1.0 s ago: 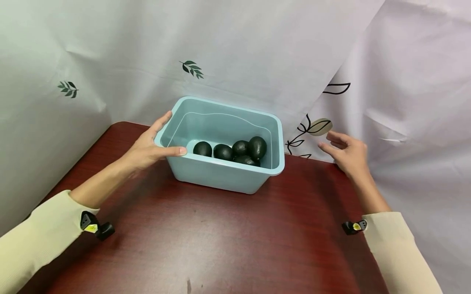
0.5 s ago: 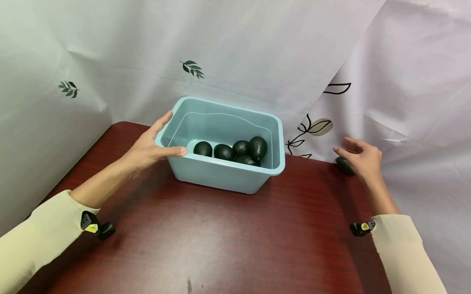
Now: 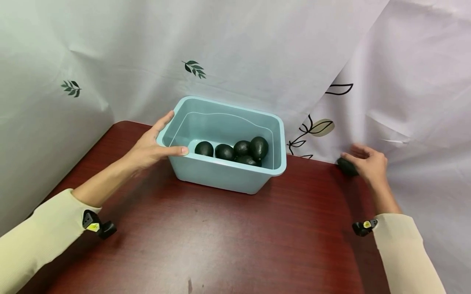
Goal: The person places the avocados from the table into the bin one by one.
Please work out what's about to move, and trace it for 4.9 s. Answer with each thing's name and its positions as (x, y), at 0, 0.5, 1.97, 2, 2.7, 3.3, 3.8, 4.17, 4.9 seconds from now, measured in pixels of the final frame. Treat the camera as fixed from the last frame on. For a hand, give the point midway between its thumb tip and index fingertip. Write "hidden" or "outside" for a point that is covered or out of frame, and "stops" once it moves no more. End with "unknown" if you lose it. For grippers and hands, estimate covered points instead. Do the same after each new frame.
dark green avocado: (347, 167) (349, 166) (354, 167) (354, 167) (352, 164) (342, 155) (332, 147) (324, 139) (315, 130)
right hand: (347, 150) (353, 157) (357, 168) (357, 168) (355, 166) (342, 156) (331, 146) (323, 139) (315, 131)

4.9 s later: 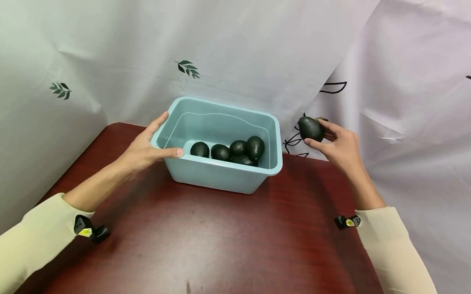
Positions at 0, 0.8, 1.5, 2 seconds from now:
dark green avocado: (311, 129) (294, 118) (277, 115) (265, 113)
right hand: (310, 130) (293, 118) (276, 115) (262, 114)

